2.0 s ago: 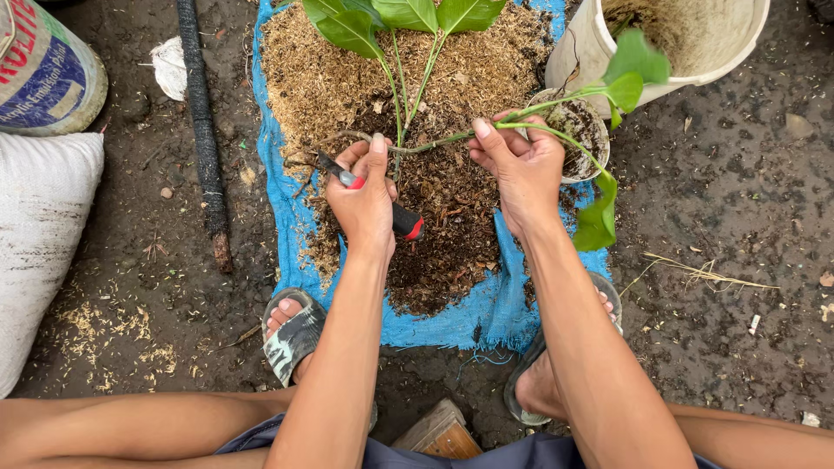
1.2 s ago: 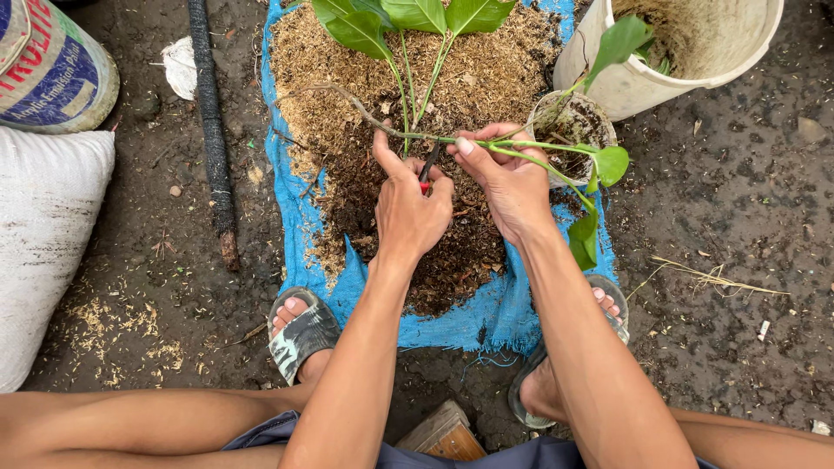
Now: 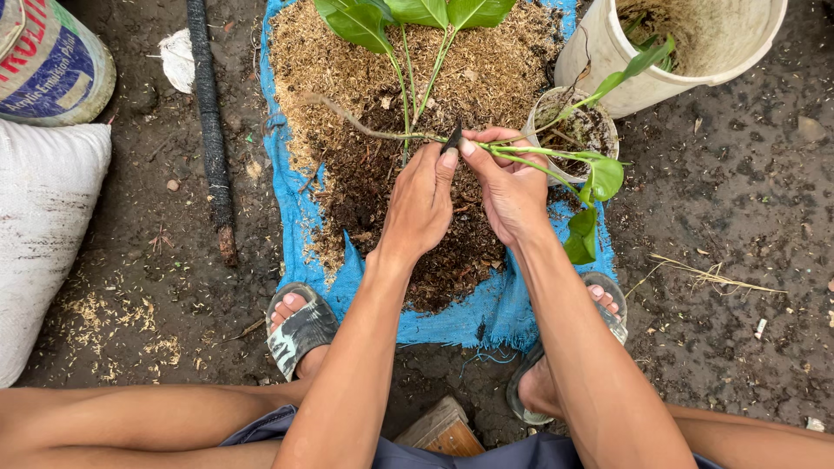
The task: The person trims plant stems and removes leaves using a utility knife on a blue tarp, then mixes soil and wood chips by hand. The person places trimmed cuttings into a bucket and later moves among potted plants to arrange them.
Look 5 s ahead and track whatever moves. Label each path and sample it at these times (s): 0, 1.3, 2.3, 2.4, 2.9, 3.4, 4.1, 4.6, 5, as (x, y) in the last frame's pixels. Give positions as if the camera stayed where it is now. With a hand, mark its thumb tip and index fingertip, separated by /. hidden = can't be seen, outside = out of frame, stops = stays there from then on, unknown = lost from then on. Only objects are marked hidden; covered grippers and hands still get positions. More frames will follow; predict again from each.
black and red utility knife: (443, 156) (427, 244) (405, 215) (400, 219) (396, 243) (367, 200) (430, 205) (402, 188) (400, 186)
leafy plant cutting: (534, 150) (492, 143) (439, 60) (428, 59) (421, 90) (434, 112) stops
bare stem piece with root: (378, 133) (350, 188) (350, 188) (350, 188) (366, 167) (367, 162) (486, 159) (479, 125) (432, 140)
left hand: (447, 153)/(453, 152) (443, 192)/(452, 195) (418, 158)/(407, 153) (408, 165)/(387, 158) (397, 193)/(388, 195) (386, 166)/(378, 164) (474, 176)/(466, 160) (428, 149)/(432, 141) (427, 122)/(425, 125)
right hand: (469, 148)/(481, 134) (451, 204)/(466, 197) (425, 99)/(436, 89) (421, 92)/(428, 83) (425, 125)/(431, 119) (433, 156)/(422, 153) (467, 150)/(461, 133) (465, 150)/(455, 143) (440, 180)/(431, 165)

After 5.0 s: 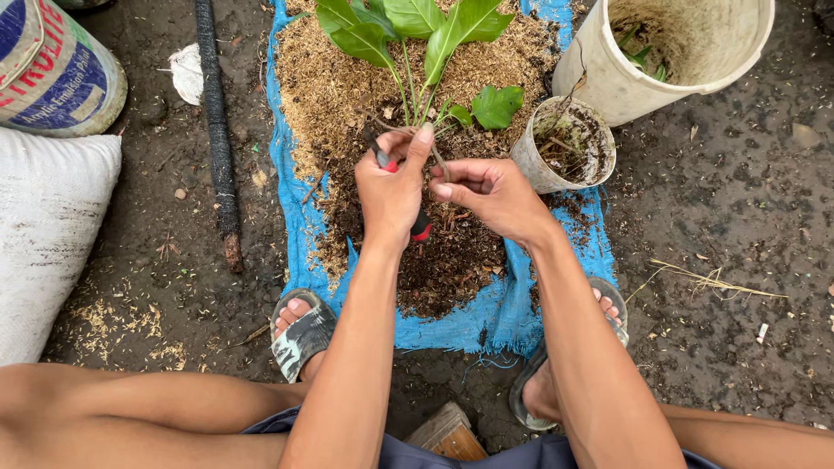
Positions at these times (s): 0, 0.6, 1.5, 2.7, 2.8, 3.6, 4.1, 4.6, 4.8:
black and red utility knife: (401, 193) (416, 186) hidden (383, 184) (387, 179) (396, 207) (402, 224) (369, 235) (399, 240)
bare stem piece with root: (430, 146) (425, 127) (450, 140) (431, 160) (439, 164) (447, 178) (456, 192) (453, 212) (450, 196)
left hand: (428, 131)/(426, 134) (438, 186)/(425, 191) (437, 252)/(437, 256) (417, 174)/(411, 169) (423, 171)/(418, 163) (451, 172)/(444, 155) (452, 185)/(437, 184) (316, 165)/(345, 183) (418, 174)/(424, 186)
right hand: (441, 187)/(432, 172) (458, 166)/(451, 162) (512, 158)/(499, 156) (468, 181)/(472, 140) (454, 187)/(451, 163) (456, 188)/(451, 188) (457, 195)/(454, 192) (476, 156)/(465, 156) (517, 130)/(504, 130)

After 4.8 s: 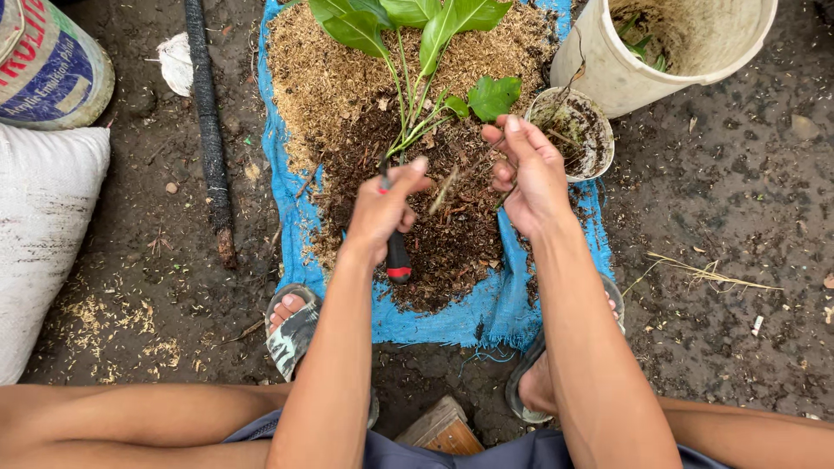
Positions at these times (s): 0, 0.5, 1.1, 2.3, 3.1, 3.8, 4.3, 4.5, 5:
black and red utility knife: (395, 234) (359, 173) (408, 201) (435, 220) (394, 252) (382, 228) (403, 212) (404, 208) (435, 197)
leafy plant cutting: (433, 115) (433, 115) (433, 115) (433, 115) (433, 115) (437, 121) (468, 130) (472, 124) (513, 125)
bare stem piece with root: (446, 190) (517, 158) (463, 176) (623, 138) hidden hidden hidden hidden hidden
long green leaf with stalk: hidden hidden hidden hidden hidden (442, 46) (464, 115) (468, 101) (480, 78)
broad green leaf with stalk: (494, 98) (494, 98) (494, 98) (494, 98) (494, 98) (491, 98) (544, 66) (561, 64) (617, 61)
small dirty white pot: (568, 133) (568, 133) (568, 133) (568, 133) (577, 142) (585, 150) stops
left hand: (414, 167)/(420, 180) (394, 150)/(388, 146) (460, 162)/(455, 163) (463, 165)/(470, 163) (407, 196)/(397, 195) (399, 177)/(395, 178) (426, 192)/(425, 194) (425, 178)/(421, 174) (451, 194)/(430, 180)
right hand: (514, 122)/(501, 122) (533, 124)/(507, 110) (472, 147)/(465, 137) (638, 114)/(645, 110) (577, 181)/(592, 165) (520, 177)/(530, 175) (437, 166)/(449, 138) (435, 164)/(448, 136) (475, 140)/(482, 128)

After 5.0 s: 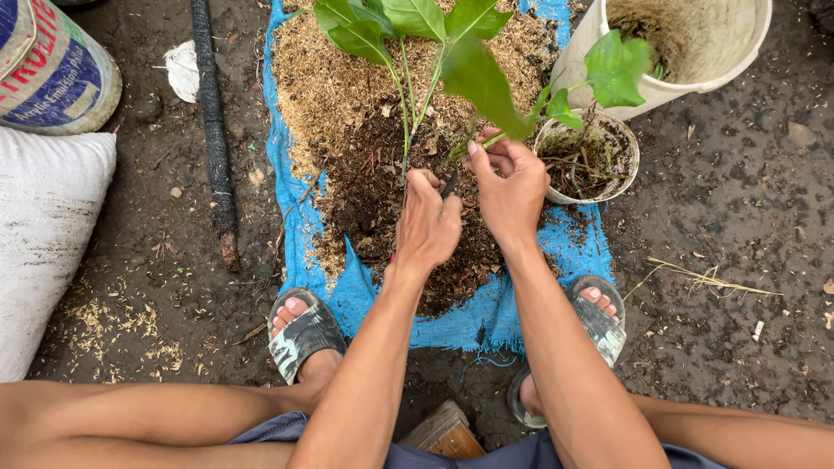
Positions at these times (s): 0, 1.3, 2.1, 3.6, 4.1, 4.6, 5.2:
black and red utility knife: (437, 202) (435, 194) (415, 213) (435, 203) (424, 213) (422, 225) (392, 237)
leafy plant cutting: (515, 130) (489, 138) (488, 144) (487, 168) (488, 176) (484, 182) (512, 156)
long green leaf with stalk: (482, 85) (409, 273) (352, 272) (328, 278) stops
broad green leaf with stalk: (616, 69) (539, 49) (513, 52) (423, 64) (390, 75) (391, 91) (355, 119)
left hand: (453, 199)/(432, 185) (446, 185)/(442, 178) (431, 192)/(427, 187) (456, 182)/(451, 181) (447, 187)/(444, 186) (443, 201)/(441, 198) (407, 224)/(407, 227)
right hand: (477, 145)/(483, 134) (461, 162)/(467, 163) (462, 168)/(466, 157) (470, 178)/(475, 171) (462, 184)/(466, 175) (457, 196)/(461, 185) (480, 185)/(486, 179)

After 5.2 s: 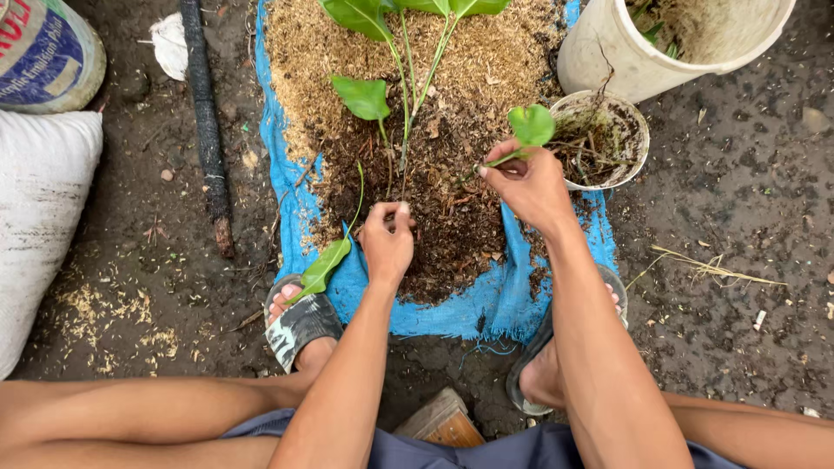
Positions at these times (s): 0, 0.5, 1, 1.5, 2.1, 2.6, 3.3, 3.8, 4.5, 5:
black and red utility knife: (391, 224) (433, 283) stops
leafy plant cutting: (517, 141) (465, 193) (449, 153) (426, 92) (418, 86) (410, 80) stops
long green leaf with stalk: (326, 264) (326, 264) (326, 264) (320, 276) (353, 166) (481, 63) (468, 67) (500, 73) (547, 124) outside
broad green leaf with stalk: (364, 99) (364, 99) (335, 120) (334, 167) (438, 67) (381, 96) (425, 84) (444, 101) (530, 92) outside
large white bucket: (678, 36) (678, 36) (678, 36) (678, 36) (678, 36) (678, 36) (678, 36) (678, 36) (678, 36) (656, 14)
left hand: (406, 210)/(406, 212) (400, 195)/(381, 175) (371, 194)/(363, 190) (368, 238)/(346, 236) (411, 163)/(403, 147) (444, 140)/(441, 132) (462, 160)/(460, 148) (463, 193)/(466, 177) (512, 124)/(537, 113) outside
right hand: (482, 170)/(489, 164) (451, 206)/(446, 185) (443, 189)/(442, 181) (425, 128)/(436, 100) (421, 155)/(417, 139) (479, 136)/(482, 120) (470, 150)/(458, 135) (476, 148)/(476, 131) (566, 134)/(554, 121) (674, 63)/(682, 45)

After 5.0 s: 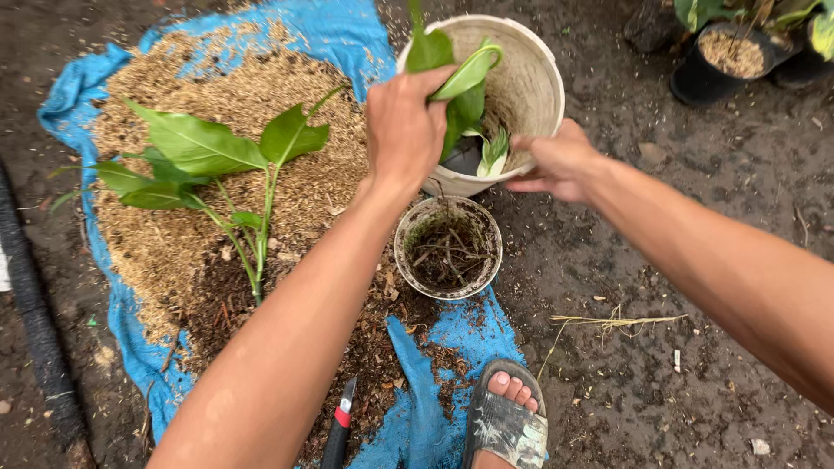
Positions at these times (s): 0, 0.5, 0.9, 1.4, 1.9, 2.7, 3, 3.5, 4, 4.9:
long green leaf with stalk: (467, 74) (488, 115) (490, 142) (490, 142) (490, 142) (490, 142) (490, 142) (490, 142) (490, 142) (502, 137)
broad green leaf with stalk: (437, 72) (461, 127) (485, 101) stops
small dirty white pot: (448, 246) (448, 246) (448, 246) (448, 246) (448, 246) (464, 231) (401, 273) (355, 312) (372, 326) (351, 317)
large white bucket: (480, 104) (471, 118) (497, 105) (484, 107) (484, 107) (484, 107) (484, 107) (484, 107) (484, 107) (490, 103)
left hand: (435, 97)/(456, 70) (429, 99)/(451, 84) (271, 174)/(267, 174) (287, 290)/(282, 287) (307, 285)/(301, 286) (319, 300)/(309, 293) (364, 282)/(330, 258) (351, 330)/(309, 270) (352, 337)/(339, 284) (336, 332)/(328, 313)
right hand: (509, 143)/(514, 121) (525, 174)/(547, 120) (547, 134)/(579, 98) (390, 258)/(388, 221) (357, 281)/(360, 244) (480, 263)/(485, 242) (452, 277)/(448, 262) (404, 279)/(406, 252) (369, 320)/(360, 300) (489, 166)/(495, 174)

